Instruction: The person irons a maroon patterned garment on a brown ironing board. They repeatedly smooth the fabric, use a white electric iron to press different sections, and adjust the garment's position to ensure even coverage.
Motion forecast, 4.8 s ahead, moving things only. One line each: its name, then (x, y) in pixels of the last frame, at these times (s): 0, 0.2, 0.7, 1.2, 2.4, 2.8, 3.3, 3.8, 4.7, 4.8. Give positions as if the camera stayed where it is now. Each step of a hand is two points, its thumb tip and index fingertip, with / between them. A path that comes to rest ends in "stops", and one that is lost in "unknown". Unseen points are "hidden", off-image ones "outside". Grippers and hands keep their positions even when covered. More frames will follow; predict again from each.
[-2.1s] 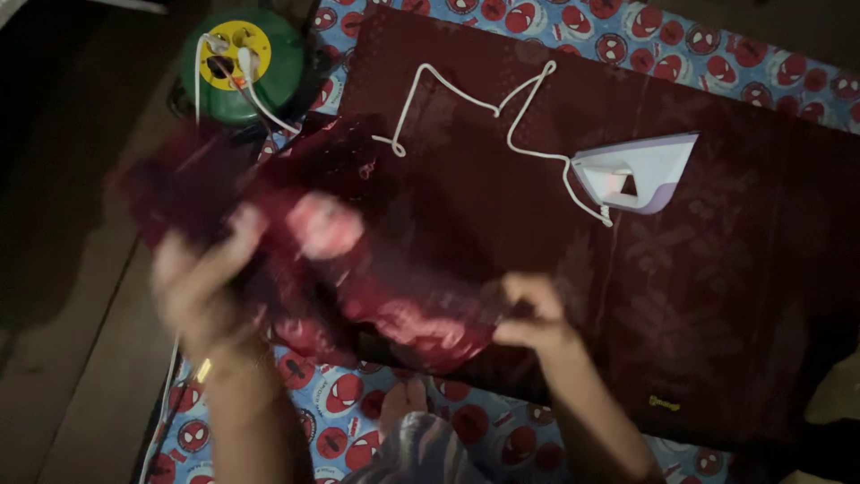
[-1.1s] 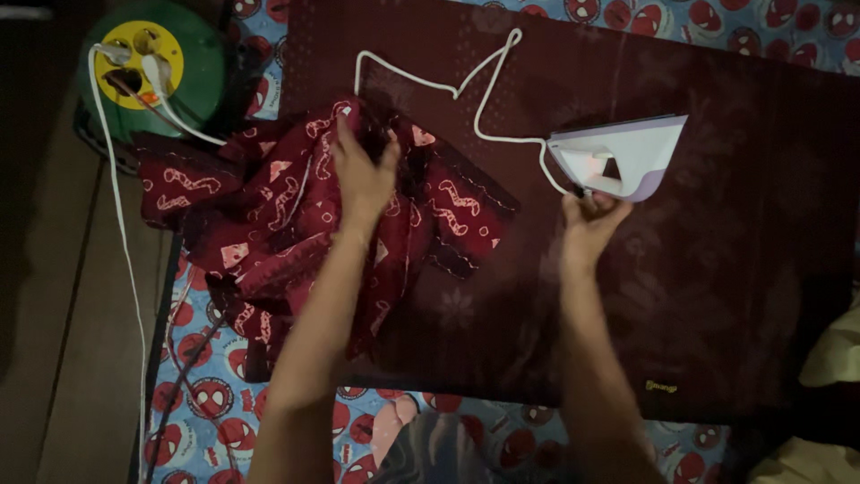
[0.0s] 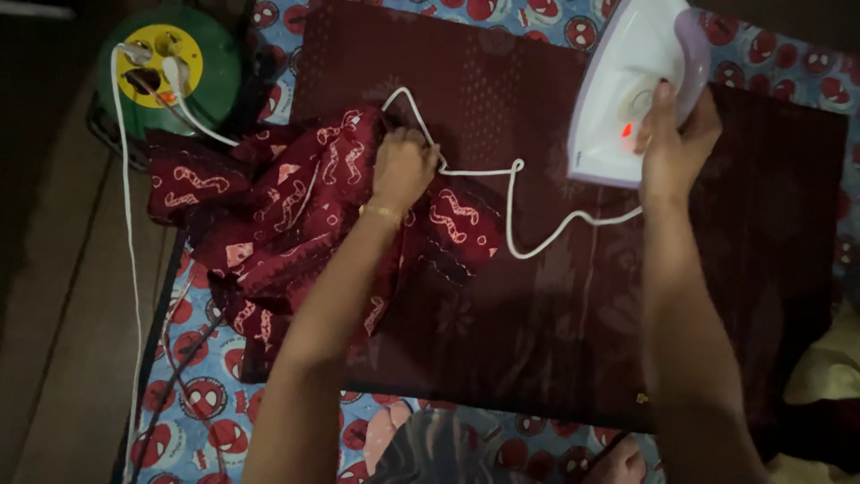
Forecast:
white and purple electric iron: (638, 94) (615, 121) (590, 180) (487, 235) (440, 199) (437, 278) (439, 269) (467, 217) (440, 273) (439, 244)
white iron power cord: (443, 169) (451, 171) (400, 155) (334, 209) (346, 203) (344, 218) (354, 214) (360, 213) (358, 210) (353, 202)
left hand: (435, 152)/(420, 147) (448, 148)/(427, 136) (376, 110)/(391, 116) (324, 158)/(337, 156) (382, 229)/(375, 235) (365, 249)/(364, 227) (372, 258)/(375, 221) (378, 261)/(380, 222) (377, 250)/(379, 214) (372, 243)/(370, 207)
right hand: (663, 86)/(657, 92) (660, 101)/(641, 126) (641, 162)/(616, 185) (503, 205)/(501, 215) (436, 166)/(454, 170) (436, 245)/(454, 242) (443, 243)/(467, 235) (470, 189)/(493, 185) (440, 245)/(462, 235) (438, 216)/(459, 211)

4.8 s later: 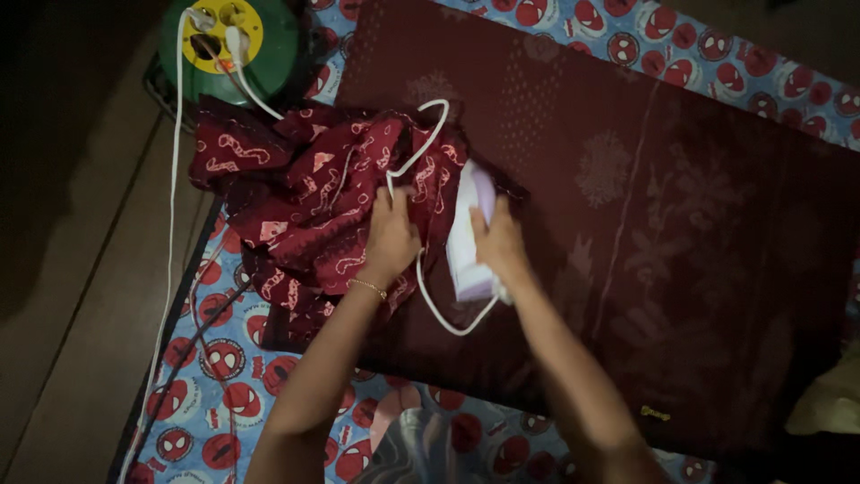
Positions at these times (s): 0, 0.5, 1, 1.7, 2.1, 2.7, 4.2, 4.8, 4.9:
maroon patterned shirt: (336, 212) (336, 212) (336, 212) (336, 212) (311, 207) (323, 203) (342, 191) stops
white and purple electric iron: (473, 234) (465, 260) (469, 233) (462, 247) (456, 246) (462, 239) (491, 239) (474, 239) (479, 234)
white iron power cord: (391, 186) (402, 177) (325, 222) (244, 296) stops
left hand: (406, 227)/(409, 191) (429, 127)/(418, 147) (314, 168)/(332, 159) (405, 219)/(376, 211) (368, 187)/(367, 195) (378, 196)/(371, 193) (436, 159)/(452, 147) (434, 150)/(447, 133) (439, 151)/(452, 123)
right hand: (473, 209)/(492, 207) (469, 236)/(490, 230) (472, 196)/(494, 195) (467, 208)/(485, 211) (465, 216)/(484, 214) (465, 210)/(483, 209) (490, 230)/(507, 225) (470, 231)/(496, 217) (475, 227)/(499, 217)

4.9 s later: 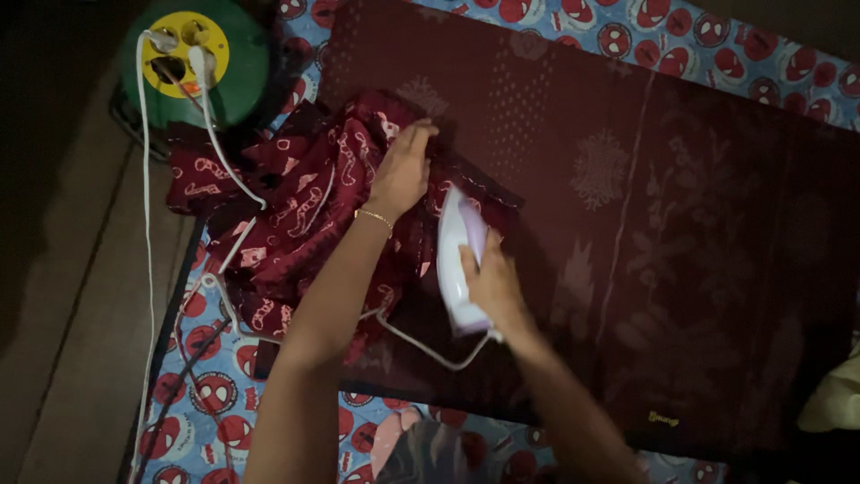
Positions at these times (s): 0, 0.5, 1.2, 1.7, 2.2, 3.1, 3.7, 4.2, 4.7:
maroon patterned shirt: (320, 218) (316, 220) (305, 226) (378, 74) (383, 86) (396, 118) (377, 108) (378, 110) (376, 104)
white and purple electric iron: (465, 263) (560, 215) (580, 223) (580, 223) (580, 223) (599, 203) (438, 218) (451, 212) (426, 197)
left hand: (422, 163)/(433, 134) (428, 175)/(438, 122) (416, 169)/(424, 148) (382, 24)/outside (386, 151)/(388, 148) (363, 255)/(346, 220) (357, 189)/(351, 195) (355, 192)/(349, 195) (355, 192)/(352, 202)
right hand: (465, 242)/(490, 228) (564, 194)/(586, 192) (502, 214)/(523, 182) unknown

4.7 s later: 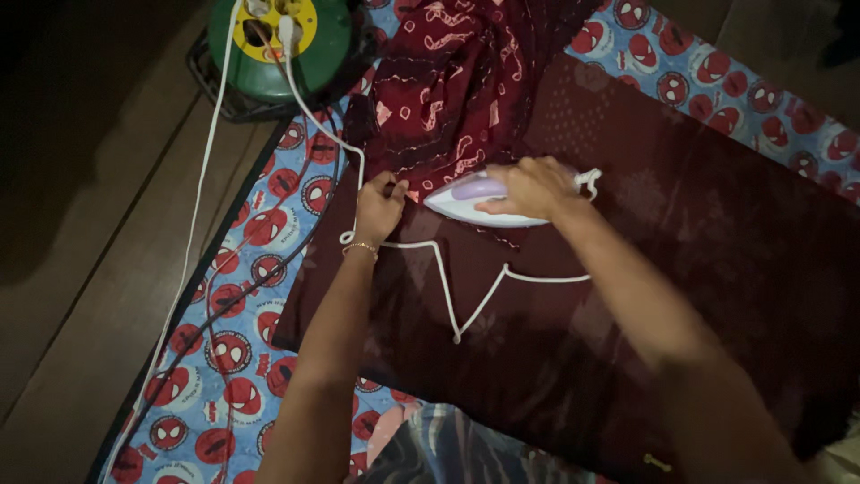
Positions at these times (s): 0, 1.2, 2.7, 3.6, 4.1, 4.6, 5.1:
maroon patterned shirt: (450, 101) (446, 98) (447, 99) (442, 117) stops
white and purple electric iron: (494, 198) (493, 197) (513, 216) (529, 208) (270, 131) (134, 180) (111, 205)
left hand: (405, 181)/(400, 190) (405, 180)/(400, 192) (403, 179)/(397, 190) (340, 228)/(338, 222) (234, 344)/(221, 331) (159, 345)/(158, 340) (252, 309)/(244, 296)
right hand: (485, 209)/(489, 175) (489, 217)/(490, 181) (530, 223)/(516, 184) (548, 184)/(548, 161) (326, 138)/(310, 92) (177, 183)/(157, 158) (235, 208)/(227, 157)

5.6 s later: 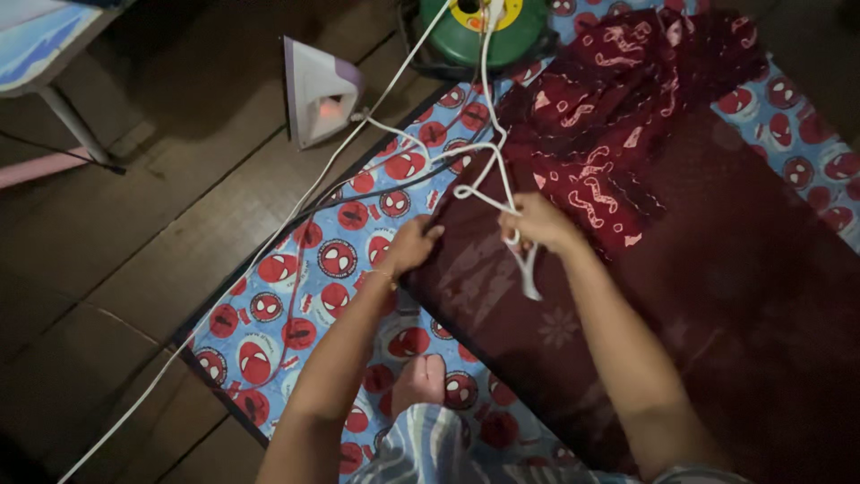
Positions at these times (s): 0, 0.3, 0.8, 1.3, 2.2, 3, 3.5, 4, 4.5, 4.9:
white iron power cord: (508, 208) (446, 126) (372, 163) stops
dark brown ironing cloth: (672, 323) (667, 323) (701, 339) (687, 352) (705, 314) (583, 259) (568, 236) (542, 257) (555, 268) (581, 278)
left hand: (442, 230)/(439, 225) (435, 251)/(435, 253) (427, 262)/(424, 259) (456, 224)/(434, 214) (345, 353)/(349, 365) (361, 249)/(351, 251) (257, 370)/(247, 375) (322, 425)/(283, 459) outside outside
right hand: (502, 216)/(504, 219) (464, 108)/(456, 120) (601, 218)/(630, 205) (752, 326)/(778, 306) (654, 132)/(661, 121) (673, 125)/(679, 73) (589, 24)/(593, 12) (677, 137)/(718, 106) (760, 139)/(784, 127) (798, 152)/(826, 142)

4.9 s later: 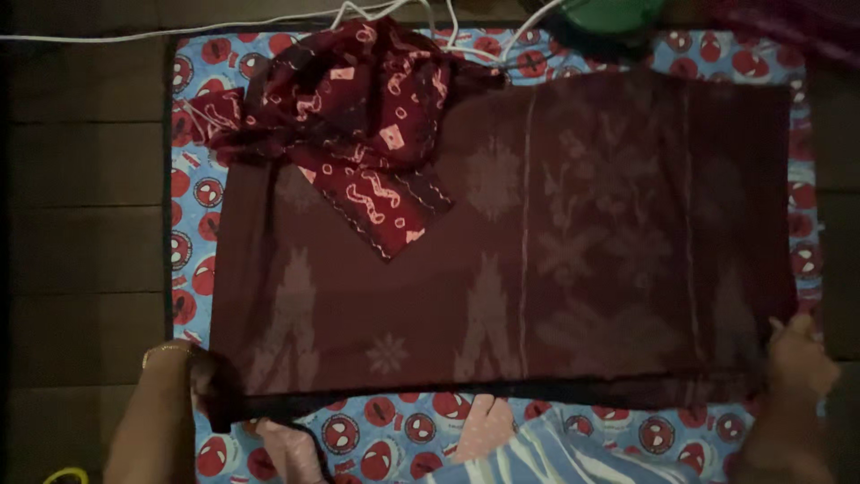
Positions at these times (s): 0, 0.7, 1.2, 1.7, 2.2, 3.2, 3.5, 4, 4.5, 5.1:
maroon patterned shirt: (352, 121) (352, 121) (324, 109) (388, 170) (402, 177) (428, 198) (419, 237) (443, 186) (476, 87) (478, 165)
dark brown ironing cloth: (500, 242) (473, 232) (418, 201) (431, 222) (389, 157) (442, 304) stops
left hand: (220, 359)/(217, 352) (223, 176)/(217, 179) (201, 150)/(191, 139) (263, 88)/(221, 70) (220, 57)/(190, 41) (260, 202)/(284, 198) (273, 241)/(286, 235) (271, 96)/(277, 107) (262, 151)/(266, 152) (362, 266)/(360, 226)
right hand: (774, 310)/(806, 321) (508, 107)/(517, 87) (410, 69)/(410, 59) (529, 195)/(547, 182) (533, 168)/(546, 159) (634, 237)/(632, 240) (551, 206)/(575, 187) (602, 128)/(605, 124) (737, 171)/(745, 161) (618, 205)/(615, 197)

